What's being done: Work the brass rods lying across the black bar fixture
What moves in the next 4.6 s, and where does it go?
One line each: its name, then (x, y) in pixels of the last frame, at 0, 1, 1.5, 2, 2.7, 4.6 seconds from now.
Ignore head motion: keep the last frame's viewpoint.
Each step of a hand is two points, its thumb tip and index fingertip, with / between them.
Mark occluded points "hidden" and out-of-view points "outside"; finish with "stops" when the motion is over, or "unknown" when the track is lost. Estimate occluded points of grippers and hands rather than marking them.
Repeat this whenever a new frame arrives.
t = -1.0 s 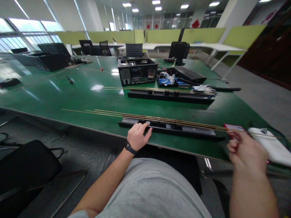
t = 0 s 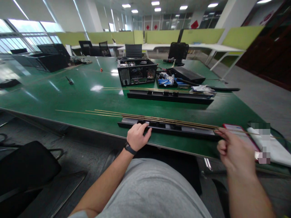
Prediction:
long thin brass rod: hidden (149, 120) (160, 121) (170, 123) (136, 119) (155, 121)

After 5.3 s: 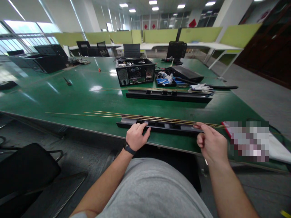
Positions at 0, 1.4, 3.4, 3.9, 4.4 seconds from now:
long thin brass rod: (137, 119) (153, 120) hidden hidden hidden
right hand: (201, 124)/(198, 124) (220, 126)/(221, 127) unknown

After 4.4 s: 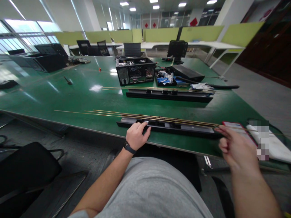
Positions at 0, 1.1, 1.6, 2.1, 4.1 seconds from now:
long thin brass rod: hidden (158, 120) (162, 121) (166, 121) (178, 122)
left hand: (149, 127)/(147, 124) (149, 127)/(148, 125) (149, 127)/(147, 125) (147, 125)/(144, 118) (146, 122)/(142, 113)

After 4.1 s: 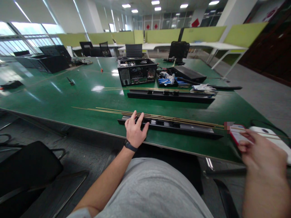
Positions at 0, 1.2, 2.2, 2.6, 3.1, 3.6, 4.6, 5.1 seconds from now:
long thin brass rod: (179, 123) (159, 119) (159, 119) (156, 119) hidden hidden hidden hidden
flat red and pink box: (238, 135) (248, 142) (255, 137) (248, 131) stops
white phone-like device: (271, 139) (271, 139) (290, 143) (279, 139) stops
right hand: (243, 132)/(250, 134) (237, 146)/(261, 149) (247, 141)/(266, 144) (233, 129)/(230, 133) unknown

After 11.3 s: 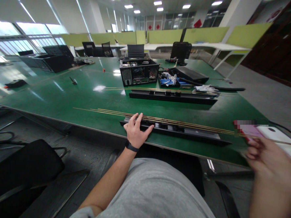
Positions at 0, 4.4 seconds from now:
long thin brass rod: (180, 126) (166, 124)
left hand: (151, 124)/(141, 114) (145, 122)/(139, 114)
right hand: (251, 139)/(256, 139) (237, 136)/(238, 140)

